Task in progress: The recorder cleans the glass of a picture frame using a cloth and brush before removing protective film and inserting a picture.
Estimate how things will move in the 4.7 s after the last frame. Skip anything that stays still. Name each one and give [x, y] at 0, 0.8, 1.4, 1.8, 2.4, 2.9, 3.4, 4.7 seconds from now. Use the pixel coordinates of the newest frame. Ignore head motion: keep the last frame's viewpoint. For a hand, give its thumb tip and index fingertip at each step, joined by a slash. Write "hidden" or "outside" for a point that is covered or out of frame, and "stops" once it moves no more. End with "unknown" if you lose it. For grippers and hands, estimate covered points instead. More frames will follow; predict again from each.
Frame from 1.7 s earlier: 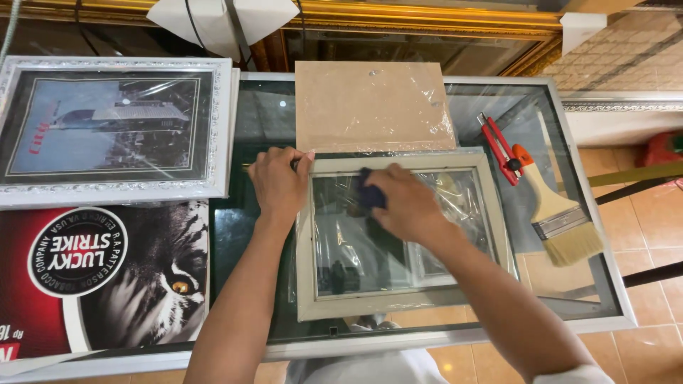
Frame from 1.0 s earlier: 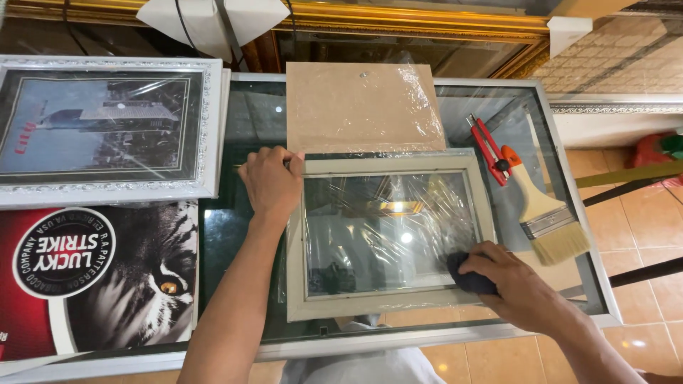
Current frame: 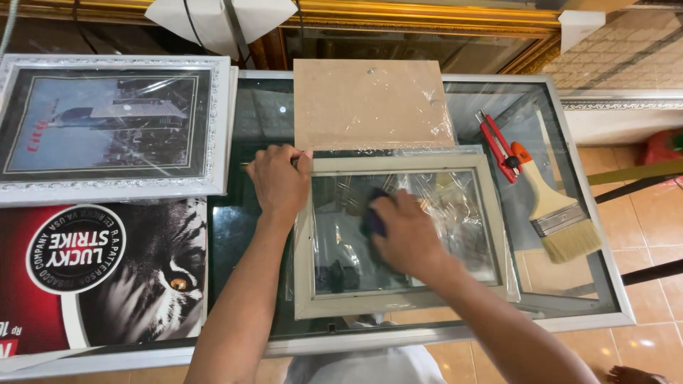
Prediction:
dark navy cloth: [375, 213] [324, 246] [465, 183] [476, 271] [402, 253] [324, 245] [418, 226] [471, 189]
right hand: [378, 238]/[374, 208] [332, 269]/[318, 238] [469, 200]/[464, 178] [488, 295]/[469, 269] [404, 275]/[391, 247] [327, 267]/[321, 242] [420, 248]/[415, 223] [469, 211]/[468, 181]

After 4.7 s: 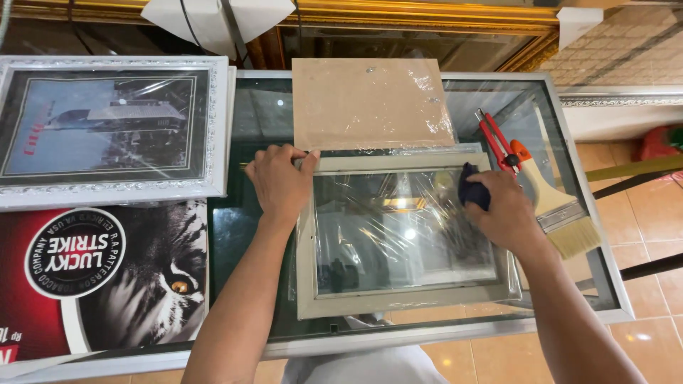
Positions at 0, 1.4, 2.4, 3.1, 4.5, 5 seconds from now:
dark navy cloth: [473, 189] [465, 183] [407, 252] [332, 204] [483, 275] [326, 263]
right hand: [471, 211]/[470, 181] [471, 200]/[464, 179] [417, 277]/[404, 251] [339, 227]/[332, 199] [494, 297]/[476, 274] [337, 287]/[326, 261]

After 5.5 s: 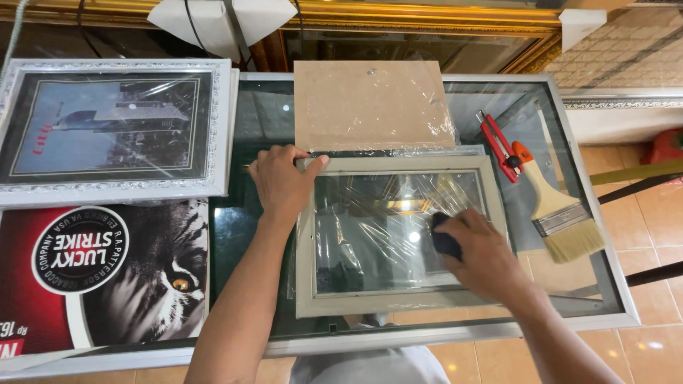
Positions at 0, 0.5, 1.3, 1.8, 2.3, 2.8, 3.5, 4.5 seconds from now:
dark navy cloth: [445, 237] [399, 220] [321, 242] [328, 190] [461, 195] [435, 266] [593, 74] [537, 112]
left hand: [324, 162]/[307, 163] [323, 162]/[306, 163] [310, 156]/[303, 165] [321, 163]/[303, 164] [318, 162]/[304, 165] [318, 161]/[303, 167] [316, 158]/[302, 163] [308, 171]/[303, 155]
right hand: [446, 259]/[439, 232] [405, 243]/[394, 211] [333, 269]/[321, 236] [339, 206]/[329, 185] [467, 216]/[458, 192] [448, 290]/[430, 267] [582, 79]/[612, 59] [534, 193]/[551, 167]

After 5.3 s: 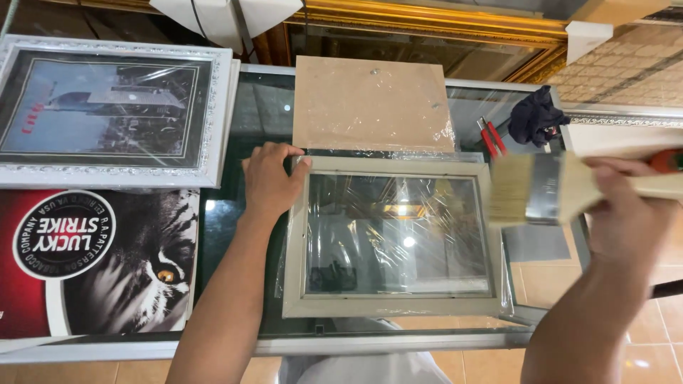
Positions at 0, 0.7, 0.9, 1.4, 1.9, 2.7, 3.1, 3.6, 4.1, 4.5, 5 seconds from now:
wide paintbrush with orange-tipped handle: [576, 187] [532, 177] [392, 205] [545, 237] [475, 281] [358, 202] [363, 294] [549, 215] [557, 216] stops
left hand: [305, 165]/[300, 160] [302, 160]/[300, 159] [303, 161]/[300, 161] [299, 162]/[298, 159] [312, 167]/[297, 162] [297, 153]/[297, 146] [297, 160]/[291, 141] [307, 164]/[303, 151] [335, 170]/[335, 168] stops
right hand: [599, 177]/[594, 164] [526, 171]/[525, 149] [373, 197]/[371, 174] [538, 235]/[535, 215] [469, 310]/[444, 278] [354, 218]/[333, 196] [382, 301]/[369, 272] [549, 197]/[565, 198] [451, 175]/[451, 165] [448, 175]/[451, 171] [440, 177]/[442, 173]

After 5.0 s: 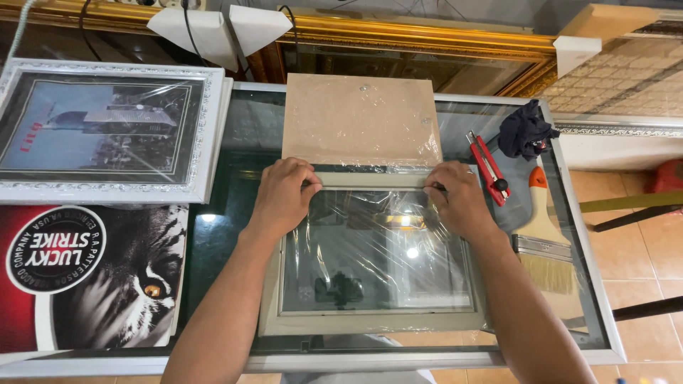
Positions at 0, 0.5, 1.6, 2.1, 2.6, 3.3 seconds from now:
left hand: [319, 186]/[316, 187] [283, 212]/[279, 206] [324, 320]/[321, 321] [293, 271]/[288, 263] [292, 225]/[288, 220] [318, 187]/[314, 190]
right hand: [425, 191]/[427, 188] [473, 224]/[475, 214] [429, 320]/[429, 316] [465, 271]/[471, 264] [456, 219]/[457, 210] [425, 192]/[430, 189]

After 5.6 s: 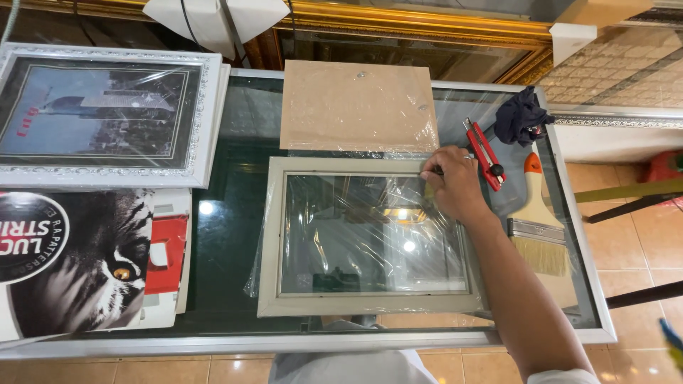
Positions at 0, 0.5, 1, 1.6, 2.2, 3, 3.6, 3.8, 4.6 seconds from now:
Lucky Strike poster: [32, 262] hidden hidden [413, 183] [398, 225] [369, 238] stops
right hand: [422, 176]/[426, 173] [422, 178]/[426, 175] [423, 174]/[427, 171] [498, 205]/[500, 193] [493, 251]/[497, 249] [436, 250]/[452, 214] [374, 231]/[376, 194] [378, 241]/[390, 189] [388, 238]/[393, 201]

